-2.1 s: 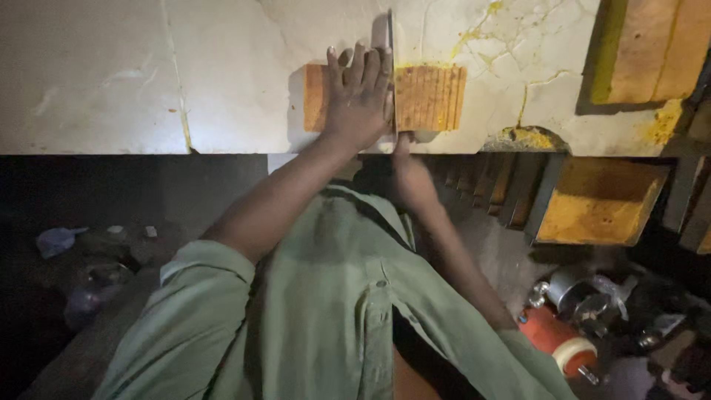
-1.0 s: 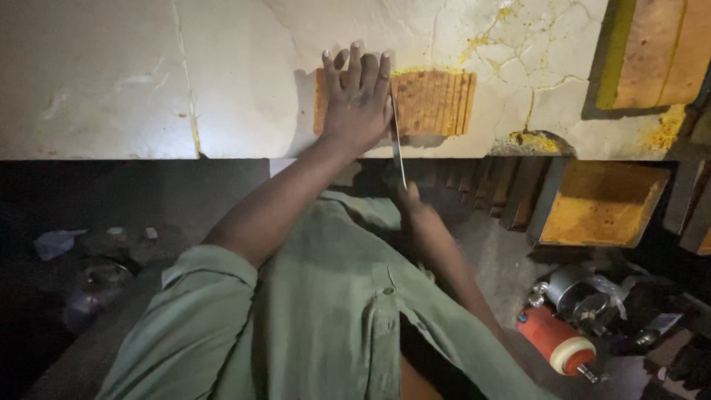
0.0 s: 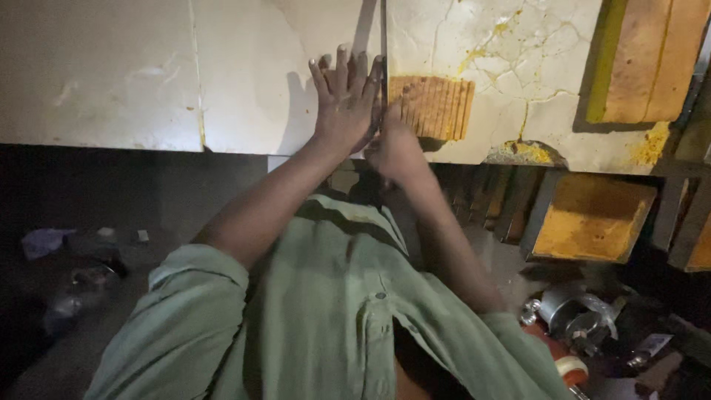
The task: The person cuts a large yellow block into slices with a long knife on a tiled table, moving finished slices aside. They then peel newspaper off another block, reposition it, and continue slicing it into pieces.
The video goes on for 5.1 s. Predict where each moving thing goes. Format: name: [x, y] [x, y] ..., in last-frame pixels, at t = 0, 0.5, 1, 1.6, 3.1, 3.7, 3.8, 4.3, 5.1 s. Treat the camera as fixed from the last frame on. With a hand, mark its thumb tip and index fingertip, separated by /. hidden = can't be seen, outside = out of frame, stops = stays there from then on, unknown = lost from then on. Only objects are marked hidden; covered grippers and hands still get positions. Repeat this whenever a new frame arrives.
long knife: [384, 61] [385, 75] [378, 110] [374, 129] [366, 85] [358, 92] [360, 67] [354, 112] [350, 68]
left hand: [378, 103]/[374, 57] [376, 100]/[370, 60] [372, 104]/[368, 59] [366, 95]/[359, 54] [356, 99]/[351, 56] [349, 99]/[345, 52] [346, 98]/[345, 50] [346, 99]/[341, 55] [338, 92]/[336, 48]
right hand: [376, 153]/[387, 130] [376, 165]/[396, 126] [366, 198]/[385, 174] [370, 213]/[384, 180] [357, 183]/[376, 149] [357, 167]/[363, 168] [349, 154]/[364, 135] [353, 186]/[364, 178] [340, 161]/[355, 129]

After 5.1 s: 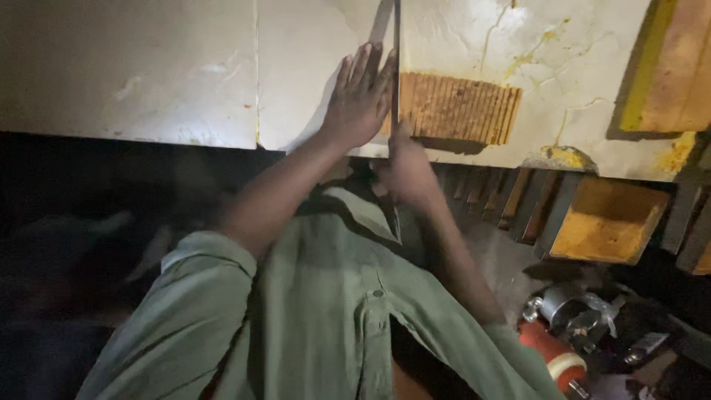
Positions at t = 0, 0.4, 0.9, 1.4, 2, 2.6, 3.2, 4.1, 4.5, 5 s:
long knife: [397, 69] [391, 139] [396, 70] [383, 98] [398, 82] [546, 119] outside outside [603, 59] [563, 180]
yellow cake block with brown crust: [439, 107] [440, 107] [443, 108] [442, 111] [445, 107] [445, 107] [335, 71] outside outside hidden
left hand: [386, 93]/[390, 50] [385, 99]/[387, 56] [367, 97]/[364, 55] [373, 101]/[375, 63] [354, 84]/[343, 43] outside [298, 125]/[267, 85] outside [325, 113]/[291, 76] [524, 175]/[551, 155]
right hand: [380, 161]/[396, 130] [364, 222]/[387, 185] [372, 152]/[391, 130] [363, 175]/[383, 149] [370, 165]/[388, 145] [498, 181]/[516, 168] [413, 80]/[417, 67] [346, 66]/[348, 38] [586, 108]/[592, 102] [525, 217]/[531, 219]

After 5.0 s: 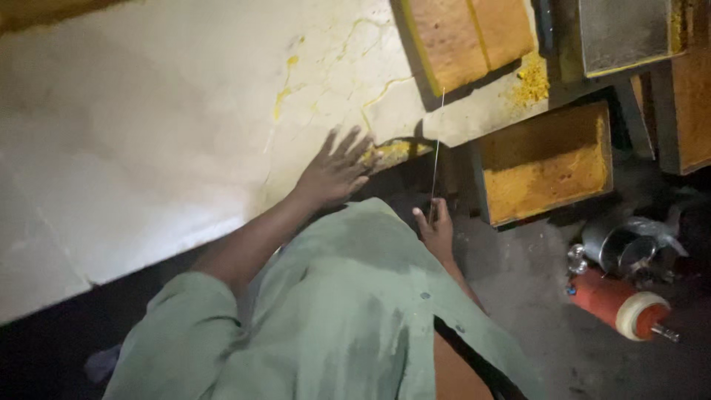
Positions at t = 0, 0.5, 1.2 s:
long knife: [437, 156] [505, 79] [336, 91]
yellow cake block with brown crust: [444, 44] [430, 34] [249, 160]
left hand: [365, 181]/[377, 151] outside [195, 170]/[153, 160]
right hand: [415, 210]/[427, 207] [464, 139]/[470, 137] [348, 154]/[342, 141]

